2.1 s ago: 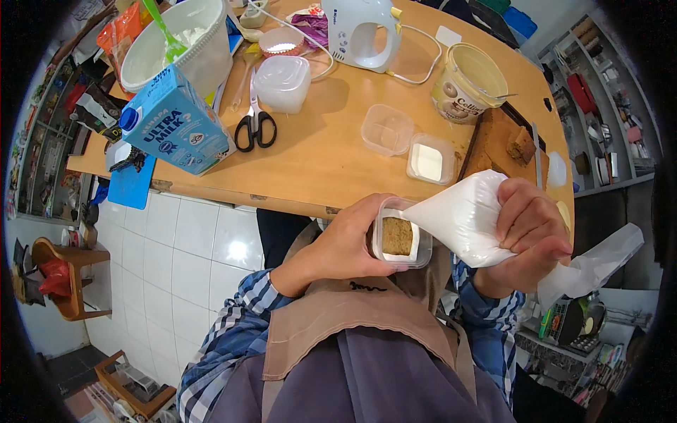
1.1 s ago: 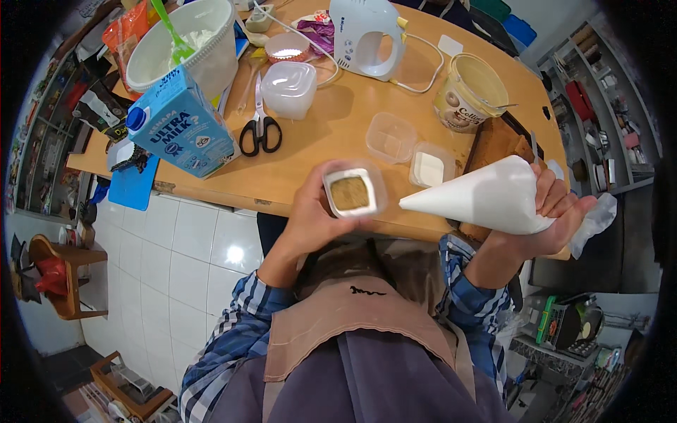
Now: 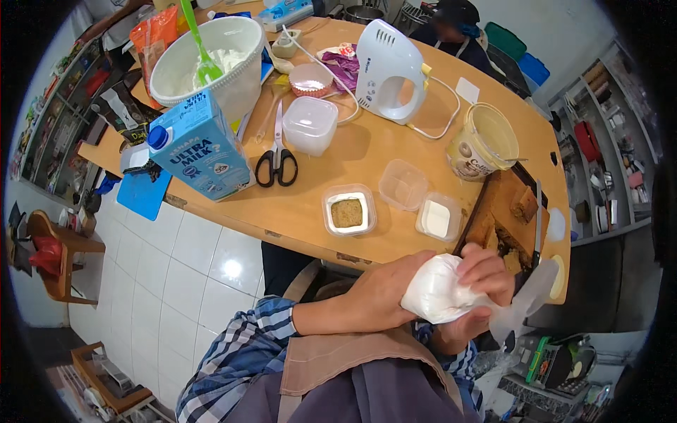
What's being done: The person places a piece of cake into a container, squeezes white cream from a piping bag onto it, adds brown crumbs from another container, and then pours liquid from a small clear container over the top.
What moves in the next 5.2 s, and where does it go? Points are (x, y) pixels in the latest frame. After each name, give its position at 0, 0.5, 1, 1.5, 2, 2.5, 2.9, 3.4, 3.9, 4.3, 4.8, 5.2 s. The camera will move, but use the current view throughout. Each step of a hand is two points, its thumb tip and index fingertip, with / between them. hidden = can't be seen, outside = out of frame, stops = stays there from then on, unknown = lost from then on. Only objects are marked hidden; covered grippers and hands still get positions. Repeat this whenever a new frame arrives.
clear square container with cake and cream: (348, 210) (348, 210) (348, 210) (370, 227) (388, 249) stops
piping bag of white cream: (440, 289) (440, 274) (497, 256) (440, 225) (427, 236) (424, 242) (421, 255) (423, 243) (423, 261) (431, 249) (435, 247) (436, 264)
left hand: (422, 305)/(434, 249) (417, 297)/(424, 240) (353, 255)/(314, 181) (379, 252)/(345, 182) (393, 274)/(375, 198) (392, 276)/(377, 201) (390, 274)/(376, 201) (393, 280)/(381, 205) (389, 275)/(378, 203) stops
right hand: (485, 323)/(471, 290) (500, 277)/(453, 272) (570, 278)/(534, 280) (552, 251)/(483, 253) (525, 245)/(465, 255) (518, 245)/(464, 261) (514, 247)/(463, 269) (509, 242)/(464, 262) (505, 260)/(464, 277) (509, 250)/(470, 265) (509, 249)/(477, 266) (506, 259)/(479, 278)

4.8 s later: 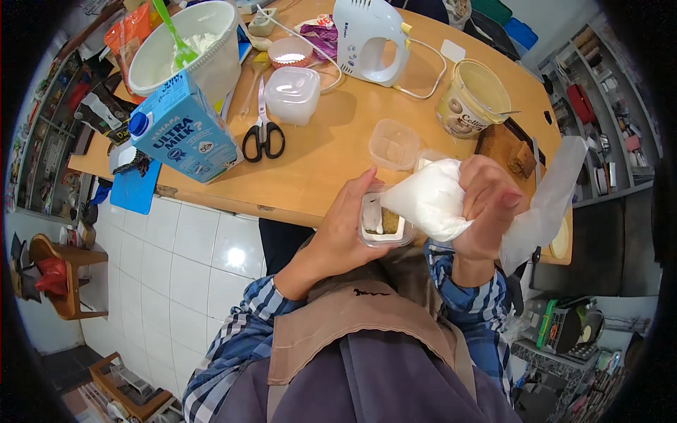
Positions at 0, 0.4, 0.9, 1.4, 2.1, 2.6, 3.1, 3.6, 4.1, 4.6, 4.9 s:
piping bag of white cream: (431, 199) (434, 219) (439, 225) (440, 229) (446, 218) (449, 221) (444, 227) (427, 228) (429, 210) (422, 204) (423, 205)
right hand: (510, 192)/(478, 219) (509, 205)/(482, 232) (513, 218)/(487, 240) (513, 223)/(490, 245) (505, 214)/(487, 234) (531, 204)/(491, 226) (509, 218)/(487, 238) (507, 223)/(475, 241) (502, 196)/(474, 224) (499, 197)/(466, 216) (518, 205)/(472, 218)

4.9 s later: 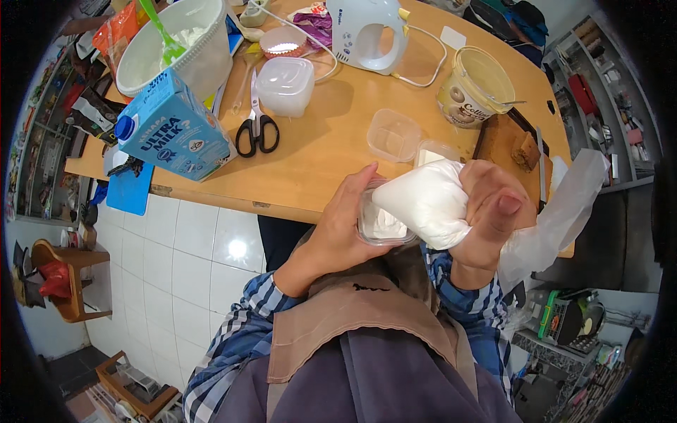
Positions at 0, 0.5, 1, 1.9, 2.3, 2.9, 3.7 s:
clear square container with cake and cream: (385, 217) (381, 207) (384, 218) (381, 213) (379, 209) (381, 207) (381, 204)
piping bag of white cream: (426, 203) (428, 226) (429, 210) (438, 207) (443, 212) (448, 217) (440, 220)
right hand: (529, 207)/(478, 217) (515, 234)/(475, 237) (510, 214)/(468, 217) (513, 202)/(477, 210) (517, 197)/(481, 220) (509, 194)/(485, 219) (506, 201)/(480, 228)

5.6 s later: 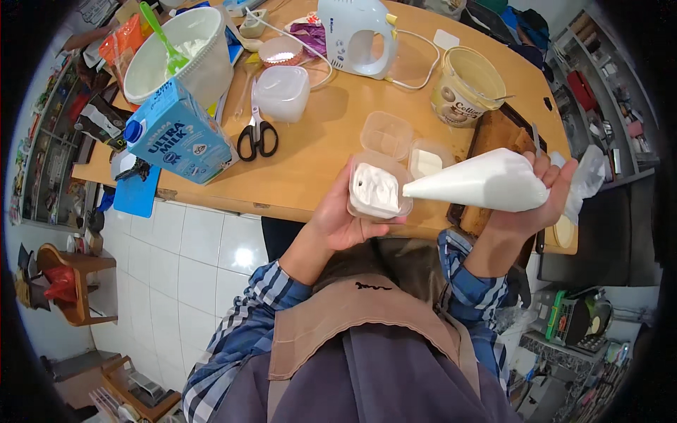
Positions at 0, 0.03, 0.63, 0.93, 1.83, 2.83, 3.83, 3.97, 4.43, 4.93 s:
clear square container with cake and cream: (379, 188) (380, 188) (391, 206) (403, 212) (398, 211) (401, 209) (402, 212) (400, 214) (395, 210) (376, 186)
piping bag of white cream: (487, 182) (483, 181) (468, 180) (461, 180) (460, 193) (458, 184) (466, 185) (463, 183) (464, 194) (498, 180)
left hand: (343, 160)/(392, 172) (346, 160)/(394, 174) (370, 173)/(408, 189) (384, 181)/(418, 193) (378, 179)/(412, 194) (379, 179)/(414, 193) (383, 180)/(417, 191) (384, 179)/(417, 194) (379, 178)/(409, 197) (353, 167)/(394, 170)
right hand: (572, 168)/(548, 195) (569, 165)/(546, 194) (543, 145)/(525, 183) (534, 140)/(519, 178) (533, 141)/(517, 184) (532, 136)/(518, 173) (543, 142)/(530, 174) (538, 140)/(525, 177) (537, 143)/(524, 172) (567, 159)/(552, 175)

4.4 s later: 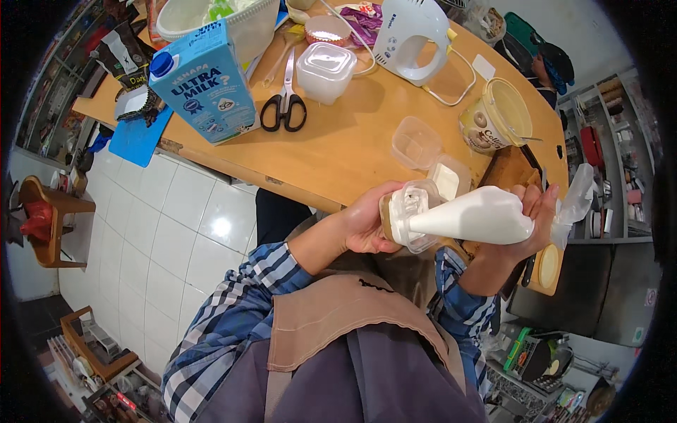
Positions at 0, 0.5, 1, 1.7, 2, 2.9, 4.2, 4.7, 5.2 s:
clear square container with cake and cream: (410, 216) (396, 188) (398, 185) (416, 208) (421, 213) (421, 217) (251, 160) (348, 196) (365, 186)
piping bag of white cream: (479, 217) (508, 211) (509, 206) (494, 237) (492, 233) (481, 244) (336, 142) (348, 133) (348, 133)
left hand: (401, 181)/(427, 207) (377, 164)/(418, 177) (371, 169)/(413, 174) (427, 235)/(411, 176) (430, 239)/(415, 180) (431, 244)/(418, 184) (282, 174)/(240, 141) (367, 220)/(340, 167) (378, 211)/(356, 158)
right hand: (555, 188)/(538, 211) (573, 209)/(558, 219) (577, 216)/(557, 229) (573, 291)/(529, 283) (572, 291)/(526, 268) (572, 290)/(524, 287) (342, 97)/(365, 95) (440, 205)/(479, 163) (531, 305)/(538, 301)

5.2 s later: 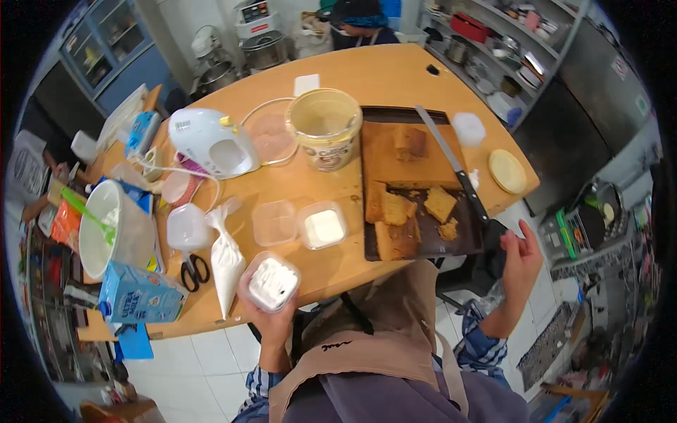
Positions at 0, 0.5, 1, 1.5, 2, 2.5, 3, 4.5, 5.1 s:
clear square container with cake and cream: (271, 282) (282, 273) (298, 273) (307, 272) stops
left hand: (295, 290)/(250, 270) (306, 286)/(262, 258) (317, 292)/(268, 257) (320, 291)/(280, 256) stops
right hand: (508, 233)/(516, 220) (501, 211)/(509, 188) (499, 209)/(508, 188) (453, 217)/(463, 193) (456, 211)/(462, 190) (409, 225)/(421, 196) (403, 216)/(409, 196) (401, 249)/(421, 224) (400, 247)/(425, 216)

